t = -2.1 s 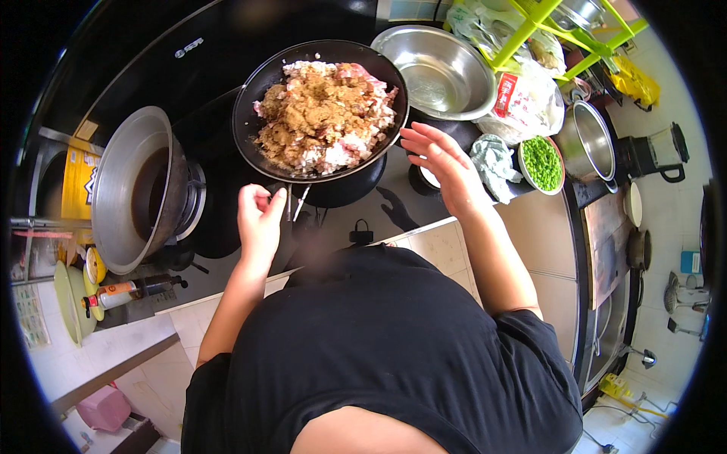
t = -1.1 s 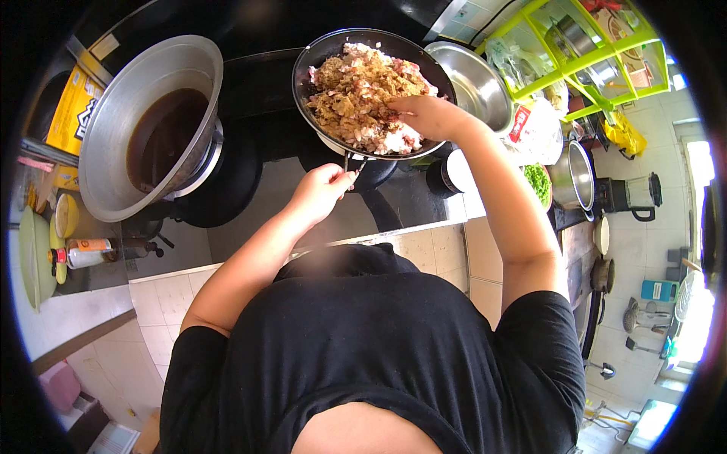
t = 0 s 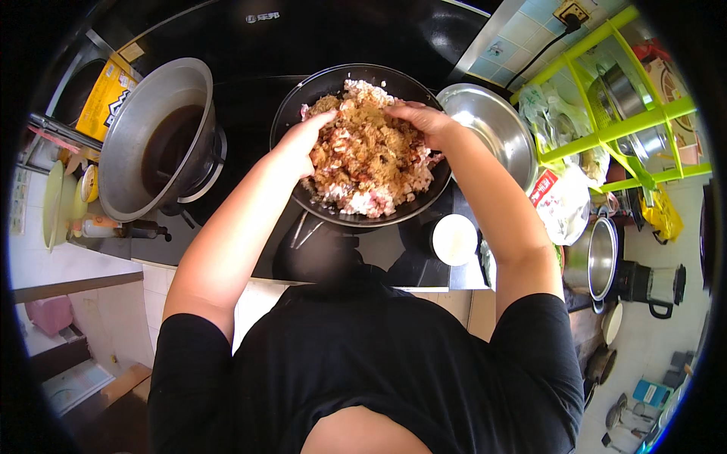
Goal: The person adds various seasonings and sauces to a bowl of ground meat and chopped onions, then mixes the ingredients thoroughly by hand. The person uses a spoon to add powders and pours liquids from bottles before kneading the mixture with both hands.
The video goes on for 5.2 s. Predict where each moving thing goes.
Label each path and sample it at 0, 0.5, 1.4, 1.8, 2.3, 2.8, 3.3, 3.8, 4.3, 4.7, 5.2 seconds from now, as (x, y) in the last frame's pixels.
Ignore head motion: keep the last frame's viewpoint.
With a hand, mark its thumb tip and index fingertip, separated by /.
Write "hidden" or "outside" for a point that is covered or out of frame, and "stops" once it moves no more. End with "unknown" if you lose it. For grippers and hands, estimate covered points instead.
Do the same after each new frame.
left hand: (337, 112)/(343, 120) (360, 120)/(354, 111) (355, 151)/(353, 138) (337, 139)/(322, 119) (345, 125)/(346, 111) (343, 118)/(346, 110) (356, 126)/(350, 110) (341, 121)/(348, 121) (359, 129)/(360, 128) (356, 116)/(356, 118) (364, 122)/(345, 128)
right hand: (385, 112)/(386, 111) (366, 129)/(361, 108) (371, 151)/(366, 124) (391, 130)/(393, 100) (365, 125)/(356, 114) (388, 119)/(387, 110) (369, 122)/(359, 122) (388, 110)/(384, 113) (358, 137)/(357, 131) (381, 128)/(388, 139) (363, 121)/(368, 126)

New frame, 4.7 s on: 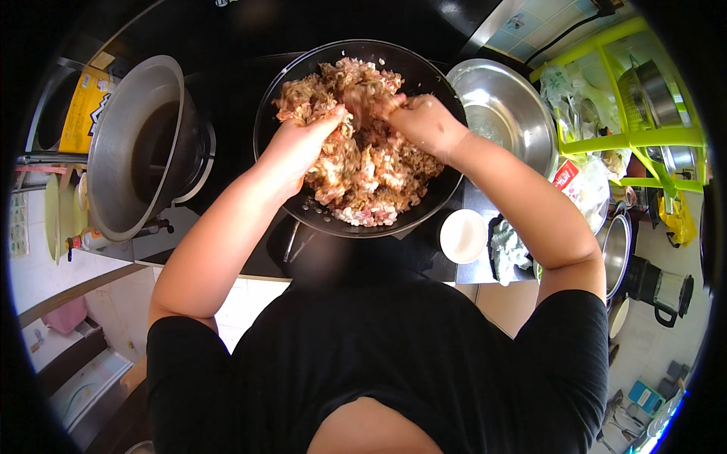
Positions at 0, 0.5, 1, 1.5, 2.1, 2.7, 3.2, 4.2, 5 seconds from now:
left hand: (348, 111)/(350, 109) (360, 113)/(340, 115) (357, 116)/(349, 92) (336, 133)/(337, 122) (360, 139)/(359, 135) (346, 142)/(353, 147) (359, 146)/(355, 128) (348, 122)/(349, 113) (346, 111)/(353, 119)
right hand: (381, 117)/(391, 128) (360, 109)/(368, 111) (374, 112)/(357, 88) (397, 128)/(408, 101) (364, 137)/(356, 114) (375, 152)/(399, 140) (373, 126)/(367, 108) (364, 131)/(354, 123) (358, 119)/(350, 109)

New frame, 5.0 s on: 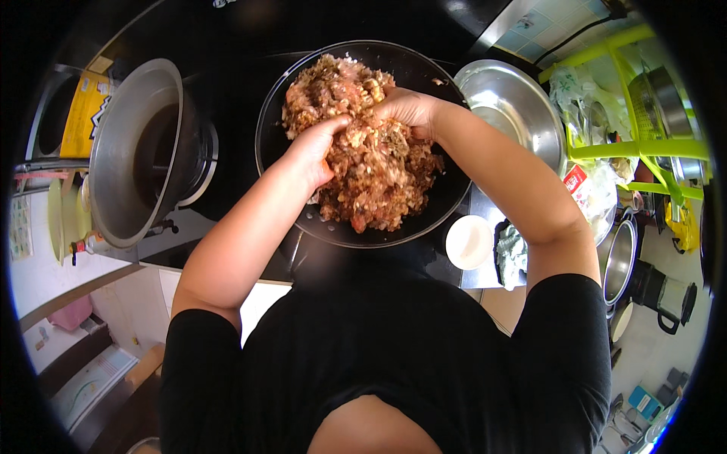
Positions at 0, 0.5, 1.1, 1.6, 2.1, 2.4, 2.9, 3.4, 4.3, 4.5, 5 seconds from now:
left hand: (351, 114)/(358, 122) (348, 107)/(356, 113) (368, 126)/(372, 131) (332, 109)/(343, 104) (362, 112)/(353, 107) (357, 111)/(354, 90) (338, 154)/(348, 138) (334, 111)/(348, 113) (367, 103)/(367, 109) (359, 104)/(362, 107) (338, 121)/(354, 124)
right hand: (363, 123)/(355, 112) (383, 97)/(380, 91) (369, 136)/(358, 123) (381, 106)/(388, 87) (361, 118)/(354, 115) (381, 120)/(373, 111) (381, 105)/(352, 74) (341, 115)/(337, 115) (372, 111)/(366, 110) (379, 112)/(371, 109) (397, 119)/(398, 112)

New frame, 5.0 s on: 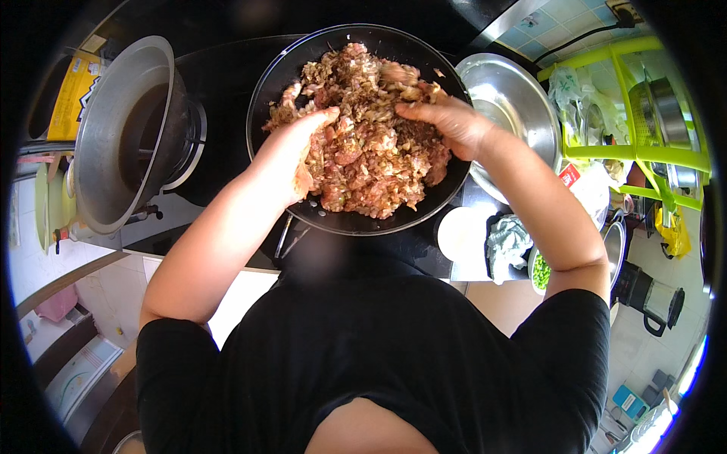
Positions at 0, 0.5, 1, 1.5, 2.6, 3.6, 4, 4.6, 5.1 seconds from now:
left hand: (334, 103)/(350, 107) (352, 99)/(364, 103) (327, 116)/(344, 119) (355, 120)/(363, 117) (347, 87)/(357, 93) (354, 114)/(366, 118) (325, 95)/(335, 90) (356, 103)/(365, 106) (332, 111)/(344, 110)
right hand: (396, 105)/(395, 99) (376, 115)/(367, 110) (398, 118)/(403, 102) (380, 132)/(363, 113) (364, 98)/(350, 95) (364, 119)/(362, 121) (377, 83)/(382, 93) (360, 95)/(349, 93) (393, 82)/(400, 81)

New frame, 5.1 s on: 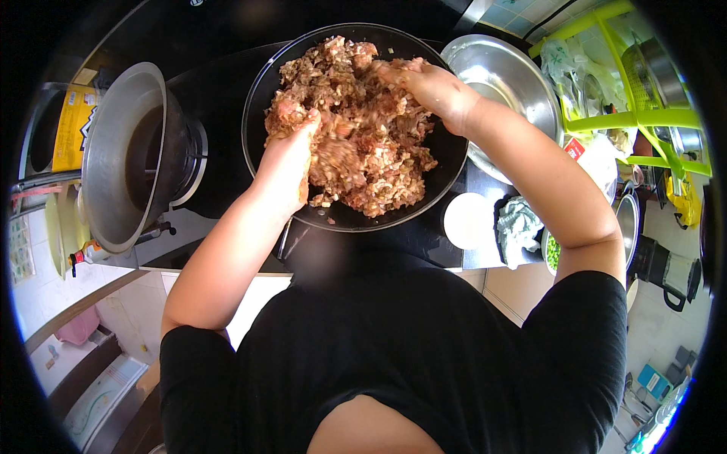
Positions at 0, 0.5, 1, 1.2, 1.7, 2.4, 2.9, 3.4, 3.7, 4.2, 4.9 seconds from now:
left hand: (321, 111)/(334, 109) (356, 108)/(365, 110) (325, 114)/(340, 116) (337, 136)/(351, 138) (349, 109)/(358, 97) (370, 136)/(382, 137) (323, 107)/(335, 95) (329, 102)/(346, 102) (338, 99)/(353, 96) (320, 119)/(335, 123) (329, 101)/(332, 89)
right hand: (377, 76)/(387, 74) (359, 115)/(353, 116) (376, 108)/(387, 101) (380, 188)/(385, 136) (383, 112)/(367, 99) (378, 138)/(375, 125) (378, 86)/(379, 84) (349, 96)/(349, 100) (354, 93)/(350, 100) (375, 122)/(384, 115) (361, 93)/(370, 103)

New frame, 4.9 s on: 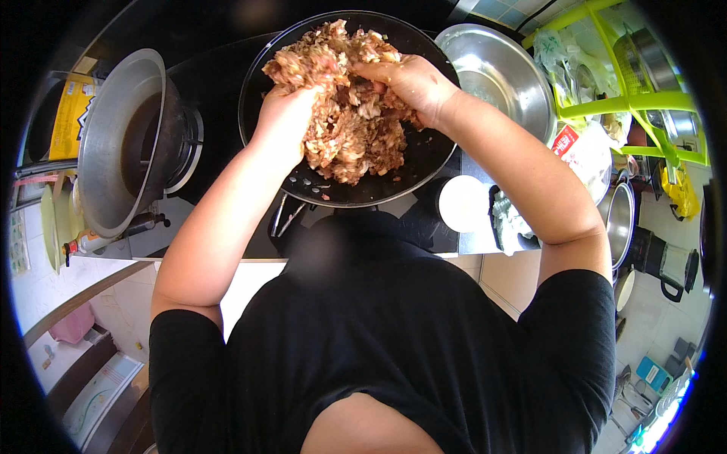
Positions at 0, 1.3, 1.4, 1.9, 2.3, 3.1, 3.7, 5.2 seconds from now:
seasoned ground meat and onion mixture: (343, 100) (344, 101) (346, 99) (349, 101) (354, 104) (347, 103) (335, 102) (357, 107)
left hand: (326, 81)/(329, 70) (300, 93)/(316, 88) (312, 89)/(329, 88) (336, 88)/(345, 88) (316, 90)/(329, 86) (327, 67)/(340, 65) (295, 114)/(305, 94) (340, 68)/(342, 58)
right hand: (357, 74)/(365, 85) (356, 78)/(342, 43) (353, 87)/(345, 44) (346, 80)/(335, 84) (378, 63)/(380, 69) (356, 81)/(353, 88) (329, 67)/(336, 46) (348, 79)/(331, 56)

